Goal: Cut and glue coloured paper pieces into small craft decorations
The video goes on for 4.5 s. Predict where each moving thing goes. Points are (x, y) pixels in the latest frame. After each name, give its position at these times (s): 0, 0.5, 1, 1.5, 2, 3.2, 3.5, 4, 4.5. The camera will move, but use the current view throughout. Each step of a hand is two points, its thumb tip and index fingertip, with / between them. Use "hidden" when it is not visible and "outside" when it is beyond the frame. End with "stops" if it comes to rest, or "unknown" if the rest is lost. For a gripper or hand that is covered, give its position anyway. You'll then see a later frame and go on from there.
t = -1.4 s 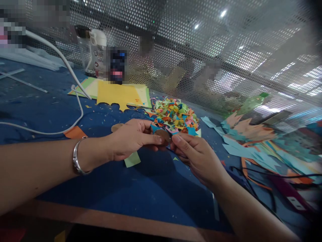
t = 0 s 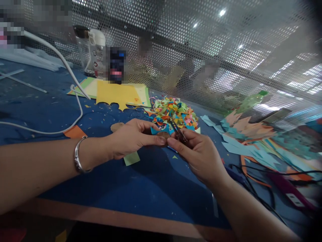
brown round template with blue paper: (162, 136) (159, 129) (163, 133) stops
small dark scissors: (180, 134) (172, 132) (171, 136) stops
left hand: (170, 143)/(165, 138) (166, 135)/(162, 136) (168, 139)/(165, 140) (168, 140)/(166, 140) (168, 140)/(167, 140) (166, 141)/(162, 142) stops
right hand: (167, 139)/(169, 144) (174, 132)/(173, 145) (172, 135)/(172, 149) (172, 137)/(172, 150) (173, 136)/(174, 152) (171, 137)/(175, 152) (172, 137)/(175, 153) (170, 137)/(177, 153) (171, 137)/(179, 153)

